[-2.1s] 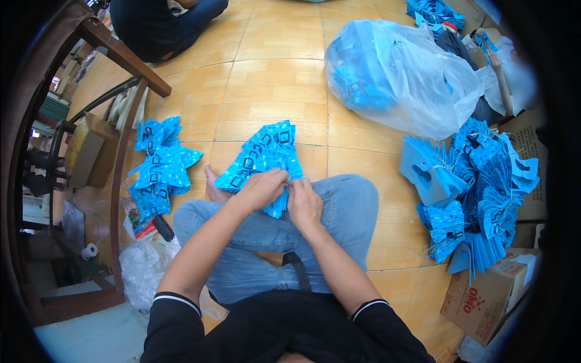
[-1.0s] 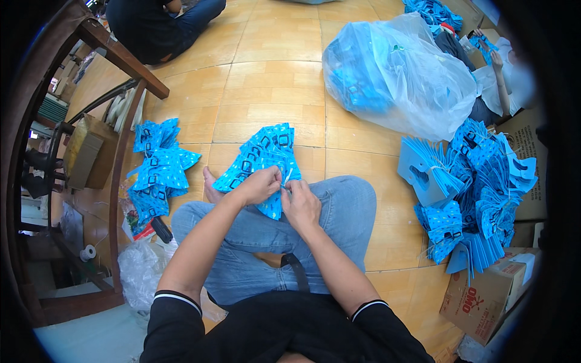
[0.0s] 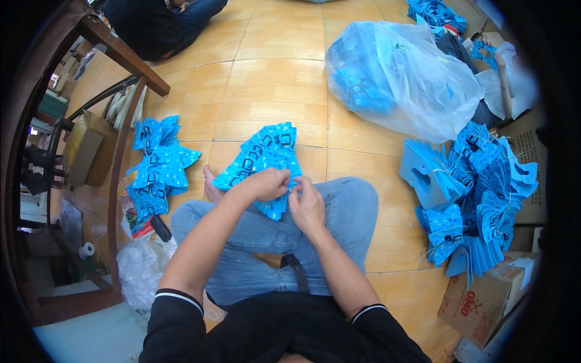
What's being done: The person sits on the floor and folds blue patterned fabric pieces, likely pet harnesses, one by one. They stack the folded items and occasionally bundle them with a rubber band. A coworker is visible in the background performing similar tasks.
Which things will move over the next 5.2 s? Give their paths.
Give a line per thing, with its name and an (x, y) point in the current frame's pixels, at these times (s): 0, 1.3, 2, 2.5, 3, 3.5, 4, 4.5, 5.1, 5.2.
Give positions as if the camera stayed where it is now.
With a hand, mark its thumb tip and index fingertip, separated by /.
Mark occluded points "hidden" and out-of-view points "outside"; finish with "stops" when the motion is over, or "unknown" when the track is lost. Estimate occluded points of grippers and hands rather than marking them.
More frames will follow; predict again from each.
white tie string: (290, 189) (286, 186) (287, 185) (288, 185) (287, 184) (290, 181) (285, 181) (284, 181) (280, 180) (279, 179)
left hand: (283, 188)/(284, 184) (282, 186)/(280, 185) (282, 189)/(283, 185) (282, 186)/(285, 179) (282, 183)/(284, 181) (284, 187)/(286, 182) (281, 181)/(281, 178) (280, 179)/(282, 176) (278, 174)/(276, 174) (272, 169)/(271, 171)

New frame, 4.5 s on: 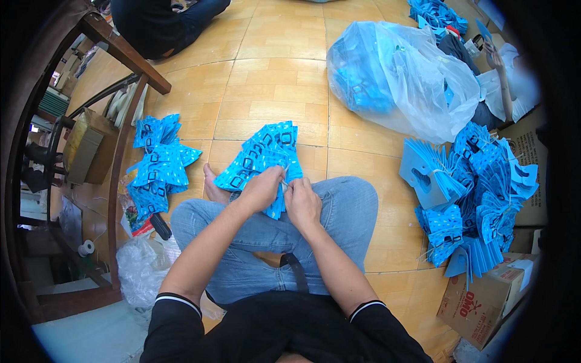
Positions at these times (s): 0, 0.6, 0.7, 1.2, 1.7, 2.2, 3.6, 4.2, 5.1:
bundle of blue patterned pieces: (267, 161) (268, 161) (268, 161) (267, 160) (282, 167) (283, 166) (228, 165) (241, 165) (249, 162)
white tie string: (284, 181) (281, 179) (280, 179) (283, 178) (320, 211) hidden (260, 128) hidden hidden
white tie strip: hidden hidden hidden hidden hidden hidden (255, 183) (184, 248) hidden
left hand: (280, 178)/(283, 175) (278, 173)/(276, 173) (273, 168)/(272, 170) (280, 179)/(273, 166) (294, 195)/(280, 174) (301, 198)/(276, 166) (269, 208)/(249, 175) (172, 271)/(161, 261) (246, 296)/(242, 292)
right hand: (290, 189)/(293, 187) (289, 189)/(293, 186) (289, 189)/(293, 186) (295, 185)/(299, 184) (362, 223)/(359, 219) (309, 163)/(322, 165) (259, 186)/(263, 194) (269, 176)/(267, 153) (305, 126)/(306, 121)

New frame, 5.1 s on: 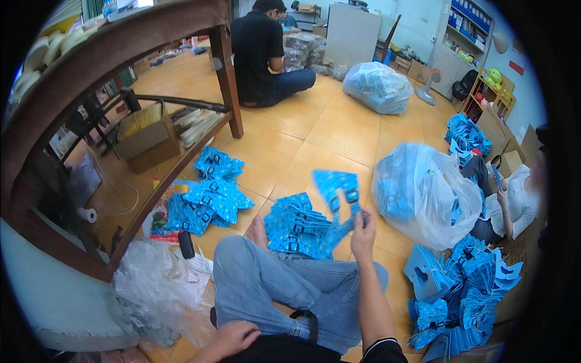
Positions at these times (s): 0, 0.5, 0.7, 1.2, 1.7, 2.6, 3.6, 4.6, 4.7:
single blue patterned piece: (339, 201) (357, 241) (362, 230) (359, 232) (360, 231) (365, 228) (361, 234) stops
black smartphone: hidden hidden hidden hidden hidden hidden (163, 305) (190, 322) (216, 339)
left hand: (258, 332)/(254, 329) (245, 344)/(240, 340) (249, 344)/(243, 340) (245, 350)/(243, 348) (246, 346)/(244, 343) outside/(221, 347) (180, 318)/(146, 300) (204, 339)/(177, 311) (227, 356)/(208, 326)
right hand: (356, 215)/(357, 212) (373, 232)/(372, 230) (374, 229)/(372, 227) (376, 225)/(374, 223) (377, 225)/(376, 222) (382, 222)/(381, 219) (379, 226)/(378, 224) stops

